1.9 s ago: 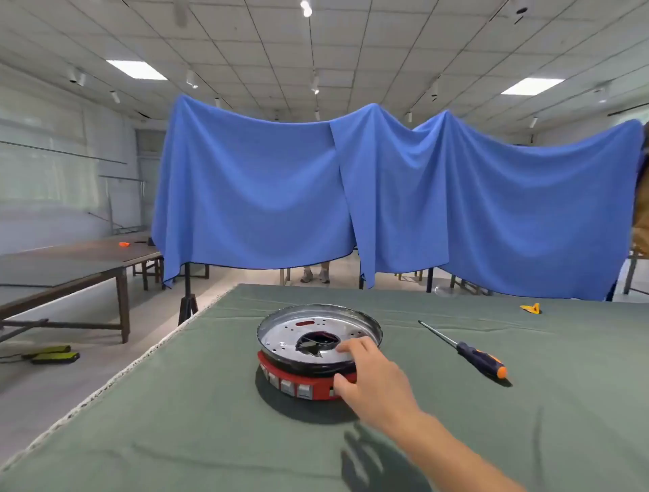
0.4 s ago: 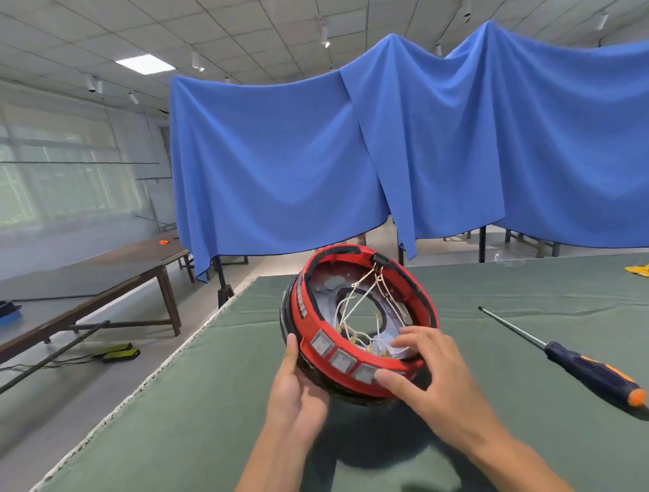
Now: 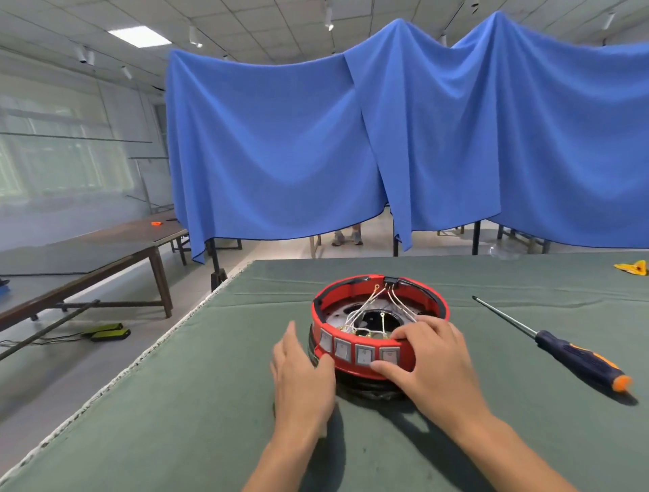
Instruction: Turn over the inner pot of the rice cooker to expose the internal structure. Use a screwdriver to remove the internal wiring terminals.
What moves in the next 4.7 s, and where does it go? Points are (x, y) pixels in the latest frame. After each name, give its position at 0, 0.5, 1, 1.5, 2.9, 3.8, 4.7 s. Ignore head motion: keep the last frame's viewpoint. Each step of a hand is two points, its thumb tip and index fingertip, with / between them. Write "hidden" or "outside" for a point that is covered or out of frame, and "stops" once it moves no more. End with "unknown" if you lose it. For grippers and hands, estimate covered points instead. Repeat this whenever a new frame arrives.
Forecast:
red and black rice cooker base: (377, 335) (372, 339) (351, 356) (342, 349) (316, 363) (352, 355) (354, 353)
screwdriver with navy and orange handle: (553, 344) (553, 344) (553, 344) (534, 343) (411, 238) (431, 232) (443, 239)
left hand: (319, 349)/(287, 318) (342, 355)/(341, 324) (420, 308)/(399, 325) (411, 337)/(388, 324) (346, 323)/(329, 306) (357, 312)/(366, 312) (361, 302)/(372, 307)
right hand: (371, 366)/(391, 344) (387, 369)/(402, 300) (434, 341)/(446, 319) (532, 348)/(532, 340) (396, 232)/(427, 252) (415, 213)/(412, 233) (427, 229)/(424, 241)

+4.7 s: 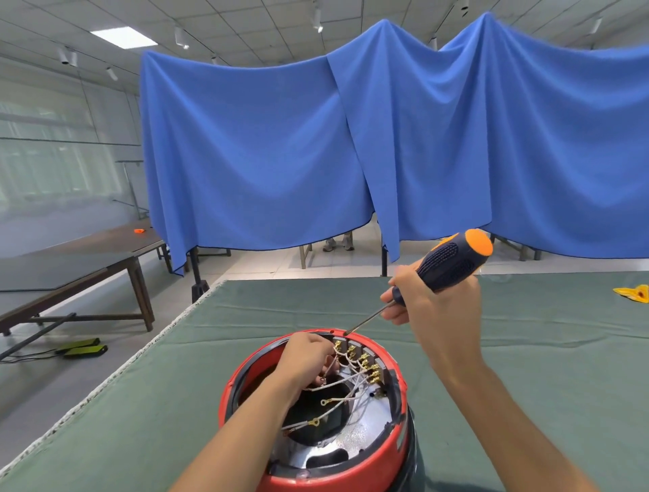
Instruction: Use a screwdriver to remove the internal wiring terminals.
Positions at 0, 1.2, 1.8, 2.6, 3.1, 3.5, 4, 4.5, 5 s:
red and black rice cooker base: (316, 414) (319, 416) (314, 417) (350, 426) (351, 427) (349, 428) (350, 427) (354, 433) (363, 438)
screwdriver with navy and orange handle: (418, 284) (407, 288) (411, 295) (411, 300) (410, 293) (423, 286) stops
left hand: (327, 348)/(339, 356) (325, 345)/(338, 355) (330, 329)/(335, 312) (333, 333)/(330, 329) (333, 333)/(328, 331) (334, 330)/(329, 329) (321, 340)/(333, 321) (323, 348)/(332, 342) (332, 351)/(335, 342)
right hand: (396, 276)/(393, 288) (396, 277)/(390, 291) (392, 272)/(388, 292) (396, 278)/(402, 301) (398, 270)/(406, 289) (412, 258)/(428, 274) (406, 260)/(426, 282) (409, 265)/(430, 283) (404, 262)/(424, 283)

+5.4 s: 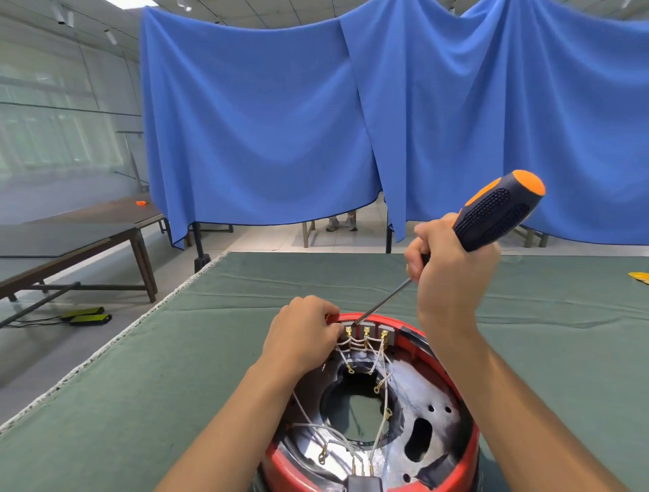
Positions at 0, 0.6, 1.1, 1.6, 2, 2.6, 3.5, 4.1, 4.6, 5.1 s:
screwdriver with navy and orange handle: (446, 252) (445, 253) (459, 249) (444, 254) (447, 258) (442, 254) (447, 255) (385, 212) (366, 224) (409, 227)
right hand: (417, 230)/(441, 251) (421, 230)/(441, 249) (436, 224)/(461, 246) (420, 229)/(446, 252) (423, 233)/(446, 256) (417, 233)/(440, 255) (422, 231)/(443, 252) (370, 190)/(386, 190) (354, 202)/(359, 199) (387, 205)/(400, 220)

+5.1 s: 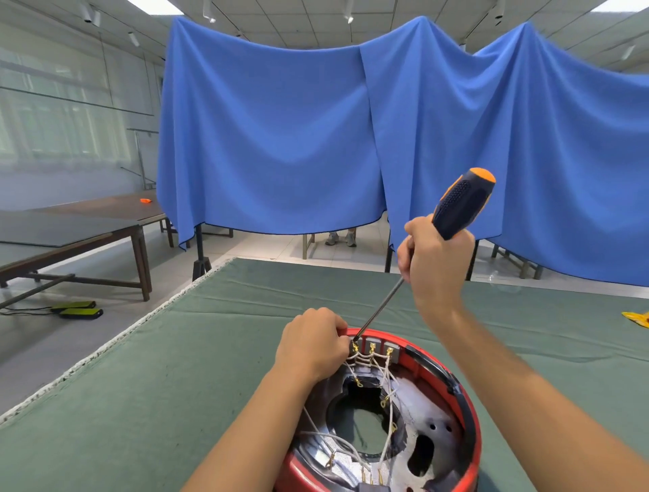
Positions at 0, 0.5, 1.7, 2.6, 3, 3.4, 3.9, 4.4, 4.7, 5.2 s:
red and black rice cooker base: (375, 418) (374, 419) (373, 422) (369, 434) (379, 433) (392, 423) (393, 421) (395, 426) (396, 427) (395, 433)
screwdriver with navy and orange handle: (426, 252) (396, 241) (494, 292) (514, 303) (507, 302) (477, 286) (464, 275) (482, 276) (482, 281) (469, 274)
left hand: (341, 332)/(340, 338) (346, 330)/(344, 331) (342, 329)/(345, 315) (356, 342)/(356, 336) (342, 361)/(347, 338) (364, 329)/(364, 325) (363, 329)/(368, 332) stops
right hand: (406, 229)/(418, 245) (391, 213)/(397, 216) (504, 249)/(503, 265) (527, 249)/(505, 278) (497, 255)/(471, 282) (469, 246)/(446, 273) (452, 245)/(442, 271) (466, 252)/(451, 278) (467, 258)/(449, 278) (453, 250)/(465, 277)

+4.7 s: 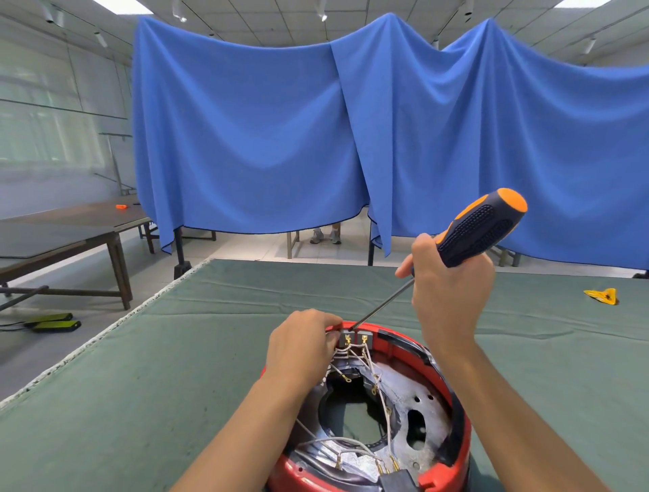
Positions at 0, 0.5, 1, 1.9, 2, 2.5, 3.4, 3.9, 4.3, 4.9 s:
screwdriver with navy and orange handle: (436, 264) (424, 258) (407, 243) (428, 236) (425, 239) (399, 234) (371, 238) (361, 251) (354, 262) (437, 244)
right hand: (420, 242)/(407, 264) (409, 236)/(420, 261) (398, 213)/(413, 227) (420, 210)/(436, 225) (415, 214)/(433, 231) (392, 206)/(404, 221) (364, 215)/(369, 222) (356, 224)/(358, 232) (344, 242)/(347, 246) (430, 214)/(430, 232)

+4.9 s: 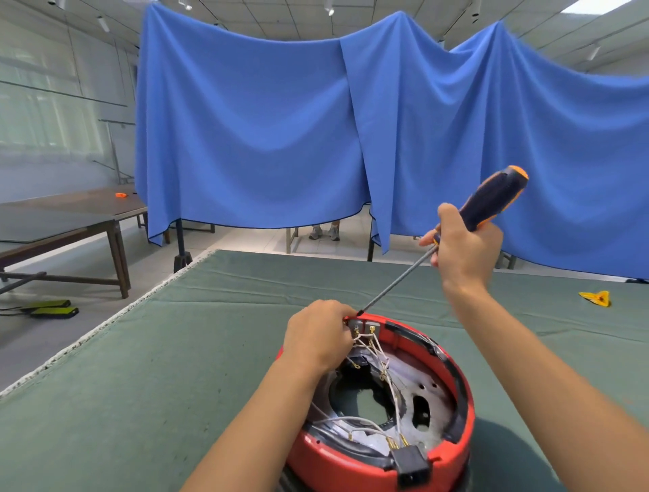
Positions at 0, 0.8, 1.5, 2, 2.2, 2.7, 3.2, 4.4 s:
screwdriver with navy and orange handle: (446, 240) (474, 262) (424, 235) (428, 235) (403, 225) (389, 236) (388, 247) (417, 312)
left hand: (344, 321)/(358, 316) (346, 322)/(358, 317) (353, 321)/(361, 315) (355, 322)/(362, 316) (354, 322)/(362, 315) (352, 323)/(361, 315) (351, 323)/(360, 313) (361, 348)/(366, 352)
right hand: (441, 211)/(440, 228) (466, 234)/(453, 262) (420, 205)/(432, 225) (414, 214)/(432, 232) (389, 203)/(411, 219) (384, 204)/(394, 216) (383, 218)/(389, 227) (392, 313)/(393, 316)

